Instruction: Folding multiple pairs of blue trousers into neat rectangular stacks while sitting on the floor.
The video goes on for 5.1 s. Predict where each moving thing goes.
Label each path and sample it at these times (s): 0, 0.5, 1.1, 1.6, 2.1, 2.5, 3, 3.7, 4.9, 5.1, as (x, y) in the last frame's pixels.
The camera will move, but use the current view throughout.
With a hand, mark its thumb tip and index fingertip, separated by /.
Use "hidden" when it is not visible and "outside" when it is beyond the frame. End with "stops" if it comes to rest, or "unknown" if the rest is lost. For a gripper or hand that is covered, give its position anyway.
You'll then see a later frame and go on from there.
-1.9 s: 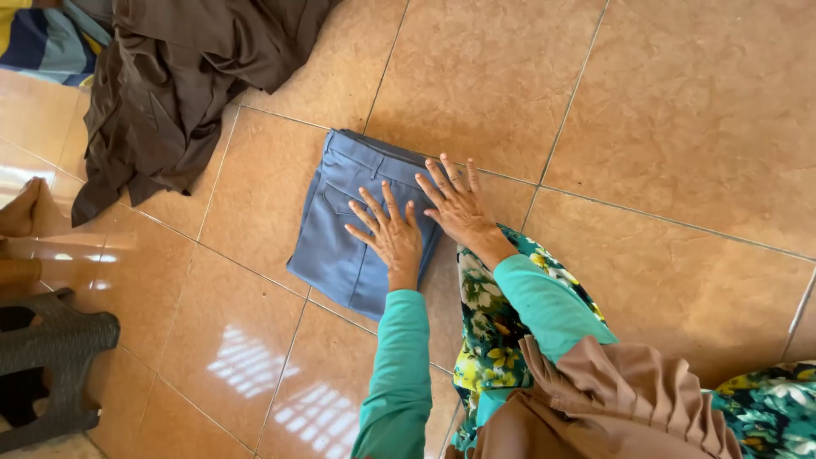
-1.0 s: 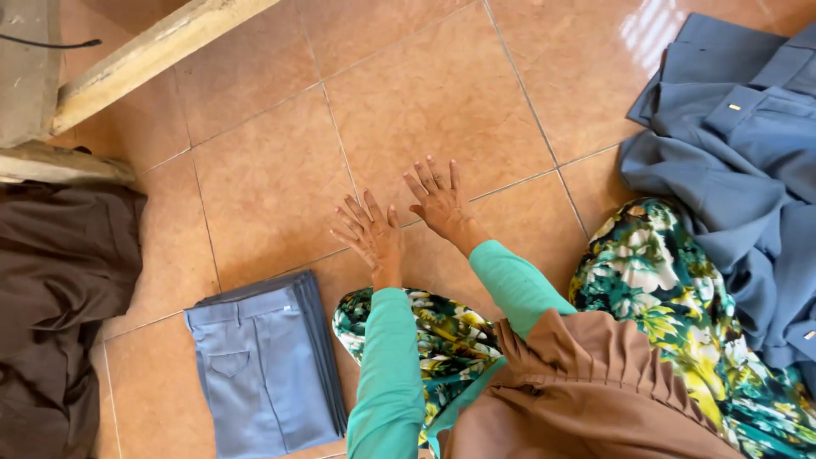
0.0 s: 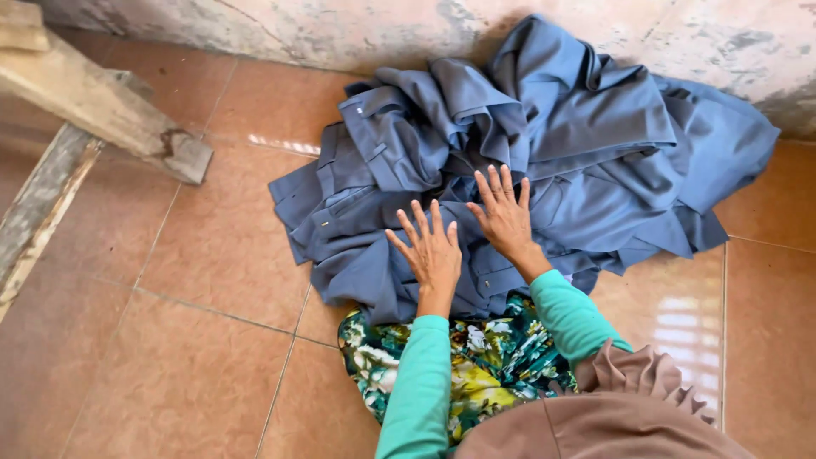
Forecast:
blue trousers: (561, 204) (561, 204) (574, 199) (494, 242) (476, 243) (472, 248) (464, 273) (454, 288) (437, 280) (436, 276)
left hand: (454, 226)/(433, 202) (517, 240)/(505, 218) (489, 236)/(485, 227) (396, 246)/(380, 232) (412, 224)/(404, 218) (467, 253)/(410, 224) (431, 310)/(429, 301) (417, 328)/(427, 333) (363, 302)/(375, 304) (353, 288)/(363, 293)
right hand: (467, 205)/(477, 172) (566, 175)/(555, 155) (534, 202)/(540, 189) (459, 265)/(452, 255) (470, 258)/(464, 255) (437, 318)/(434, 321) (455, 231)/(474, 207) (437, 248)/(463, 214) (417, 326)/(409, 329) (456, 306)/(442, 312)

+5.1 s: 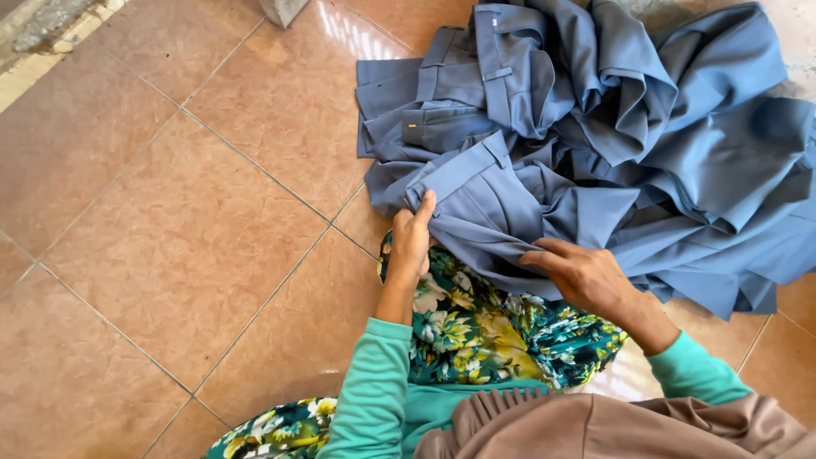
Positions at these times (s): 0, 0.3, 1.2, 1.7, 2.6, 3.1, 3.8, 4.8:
blue trousers: (535, 223) (540, 225) (495, 162) (435, 193) (255, 285) (245, 291) (189, 331) (155, 347)
left hand: (425, 203)/(421, 213) (416, 176)/(409, 187) (283, 105)/(282, 103) (246, 280)/(251, 288) (126, 440)/outside (219, 359)/(216, 344) (127, 426)/(118, 415) (80, 374)/(123, 363)
right hand: (546, 260)/(527, 261) (581, 249)/(585, 266) (513, 186)/(521, 192) (403, 221)/(404, 222) (244, 327)/(255, 332) (285, 310)/(287, 306) (311, 275)/(293, 273) (311, 275)/(302, 275)

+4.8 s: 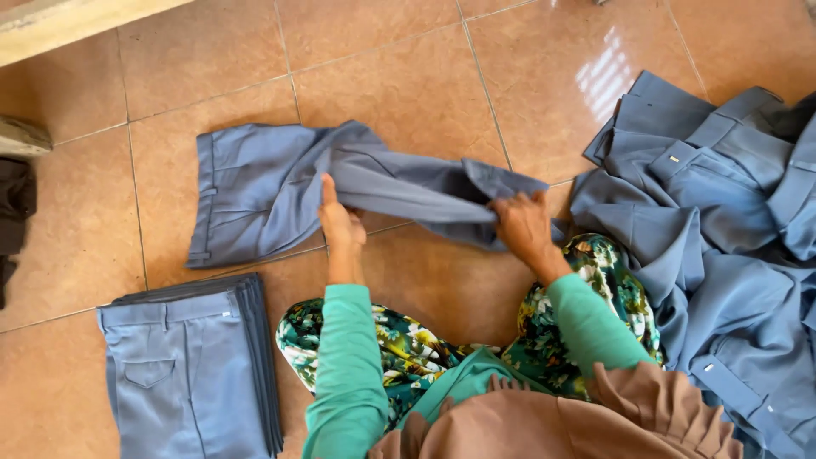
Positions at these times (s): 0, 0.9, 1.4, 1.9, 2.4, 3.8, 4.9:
blue trousers: (363, 185) (372, 210) (370, 208) (368, 214) (372, 217) (456, 197) (410, 189)
left hand: (325, 166)/(331, 180) (338, 248)/(327, 245) (341, 244)/(318, 253) (329, 240)/(305, 238) (341, 263)/(344, 251) (481, 250)/(499, 214) (386, 214)/(372, 210)
right hand: (498, 216)/(492, 210) (518, 209)/(523, 201) (498, 203)/(511, 188) (503, 238)/(519, 235) (515, 241)/(534, 237) (623, 191)/(617, 168) (529, 205)/(553, 190)

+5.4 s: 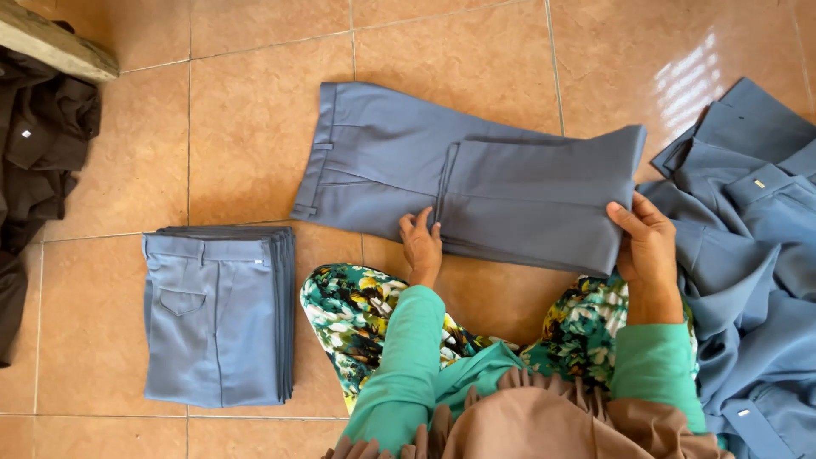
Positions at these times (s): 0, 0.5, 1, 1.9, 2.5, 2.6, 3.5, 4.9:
blue trousers: (472, 185) (465, 185) (472, 199) (493, 205) (419, 213) (465, 191) (477, 211) (209, 325)
left hand: (437, 225)/(430, 208) (527, 278)/(511, 243) (541, 289)/(536, 280) (458, 239)/(439, 242) (412, 177)/(387, 191) (444, 175)/(426, 142) (475, 262)/(465, 259) (231, 397)/(194, 421)
right hand: (610, 205)/(613, 187) (514, 147)/(530, 115) (499, 237)/(503, 209) (507, 285)/(514, 227) (495, 260)/(488, 259) (500, 237)/(499, 241) (544, 197)/(545, 197) (267, 273)/(278, 244)

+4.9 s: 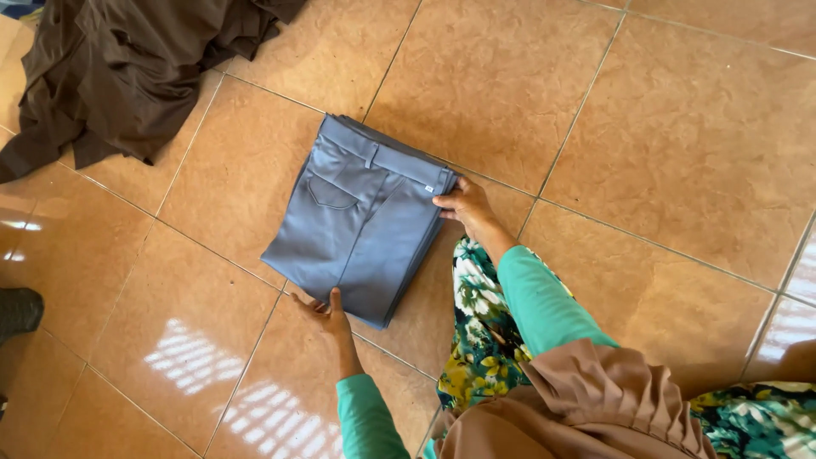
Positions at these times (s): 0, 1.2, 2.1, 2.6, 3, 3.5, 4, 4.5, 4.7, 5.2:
blue trousers: (357, 219) (446, 215) stops
left hand: (337, 290)/(297, 293) (545, 190)/(538, 161) outside outside outside outside outside outside outside outside
right hand: (430, 200)/(444, 179) (556, 200)/(575, 169) outside outside outside outside outside outside outside outside

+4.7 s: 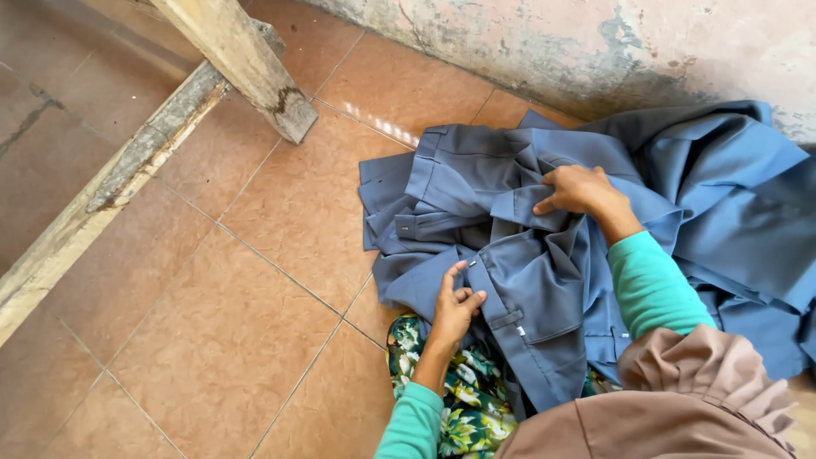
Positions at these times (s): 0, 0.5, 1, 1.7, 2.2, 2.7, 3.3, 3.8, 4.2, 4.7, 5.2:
blue trousers: (567, 261) (508, 261) (478, 272) (486, 277) (490, 221) (467, 194) (414, 232) (344, 293) (297, 346) (300, 339) (260, 400)
left hand: (482, 294)/(463, 265) (361, 250)/(371, 226) (372, 315)/(337, 248) (356, 286)/(352, 280) (326, 221)/(325, 207) (331, 301)/(343, 293) (297, 371)/(303, 366) (220, 457)/(225, 445) outside (292, 394)/(313, 393) outside
right hand: (534, 210)/(541, 188) (418, 186)/(420, 180) (362, 189)/(374, 182) (425, 238)/(400, 237) (500, 126)/(507, 119) (499, 240)/(511, 248) (410, 266)/(415, 272) (342, 350)/(339, 348) (318, 382)/(318, 384) (326, 389)/(329, 391) (328, 381)/(334, 386)

